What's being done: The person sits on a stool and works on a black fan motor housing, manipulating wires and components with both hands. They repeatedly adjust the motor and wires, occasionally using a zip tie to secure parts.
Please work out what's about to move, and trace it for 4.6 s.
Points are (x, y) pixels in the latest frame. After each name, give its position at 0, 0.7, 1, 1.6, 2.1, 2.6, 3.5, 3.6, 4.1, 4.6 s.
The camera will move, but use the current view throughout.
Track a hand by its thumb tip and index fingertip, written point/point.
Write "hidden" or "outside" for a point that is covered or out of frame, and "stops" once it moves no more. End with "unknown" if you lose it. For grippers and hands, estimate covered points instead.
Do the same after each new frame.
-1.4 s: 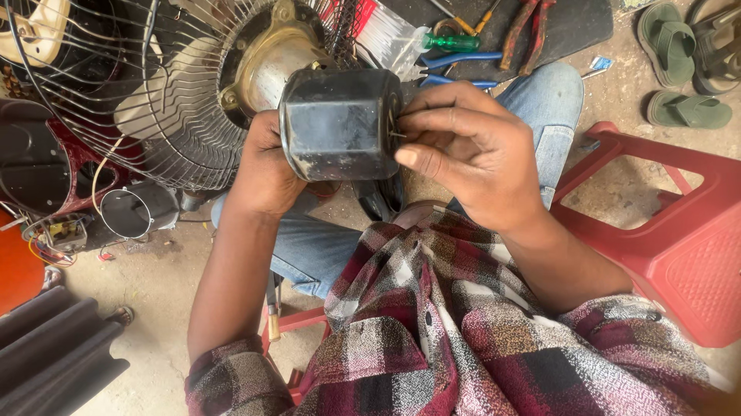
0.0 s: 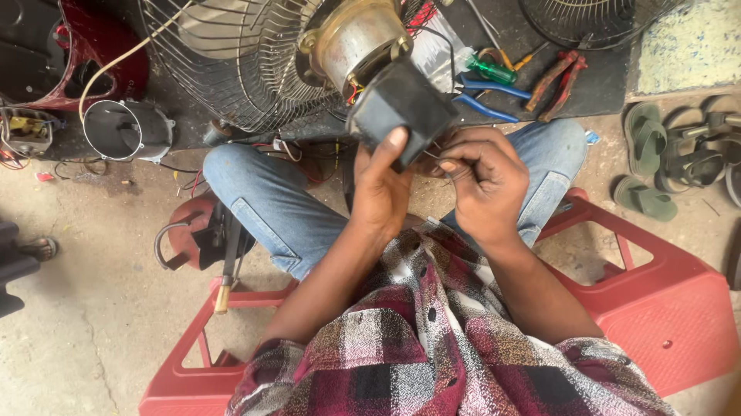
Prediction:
black fan motor cover: (402, 112) (406, 104) (415, 105) (435, 100) (442, 95) (435, 92) stops
thin metal pin: (434, 155) (438, 144) (448, 139) hidden hidden hidden (465, 123) (465, 124) hidden hidden
left hand: (399, 136)/(395, 112) (371, 129)/(376, 111) (354, 108)/(366, 91) (381, 125)/(377, 108) (392, 126)/(387, 95) (364, 111)/(375, 92) (375, 80)/(393, 72) (377, 78)/(396, 71) (377, 74)/(408, 81) (384, 70)/(403, 66)
right hand: (443, 157)/(446, 155) (447, 149)/(452, 148) (456, 140)/(460, 139) (474, 123)/(480, 119) (481, 118)/(485, 115) (472, 123)/(477, 120) stops

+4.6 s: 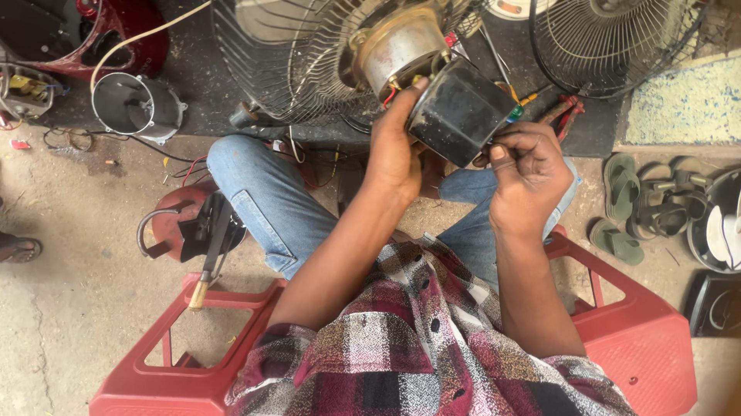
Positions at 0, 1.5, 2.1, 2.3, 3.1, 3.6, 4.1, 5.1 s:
black fan motor cover: (461, 113) (456, 112) (460, 115) (457, 110) (452, 97) (449, 96) (447, 94) (432, 79)
thin metal pin: hidden hidden hidden hidden (482, 130) (479, 130) (476, 128) (452, 123)
left hand: (416, 87)/(432, 86) (395, 90)/(417, 81) (384, 109)/(409, 91) (390, 102)/(414, 89) (377, 103)/(404, 90) (379, 101)/(405, 96) (377, 100)/(401, 93) (367, 95)/(388, 87)
right hand: (493, 147)/(499, 143) (491, 141)/(496, 137) (489, 144)/(496, 144) (487, 146)/(492, 146) (490, 133)/(498, 134) (488, 131)/(493, 134) (484, 130)/(491, 132) (457, 126)/(463, 127)

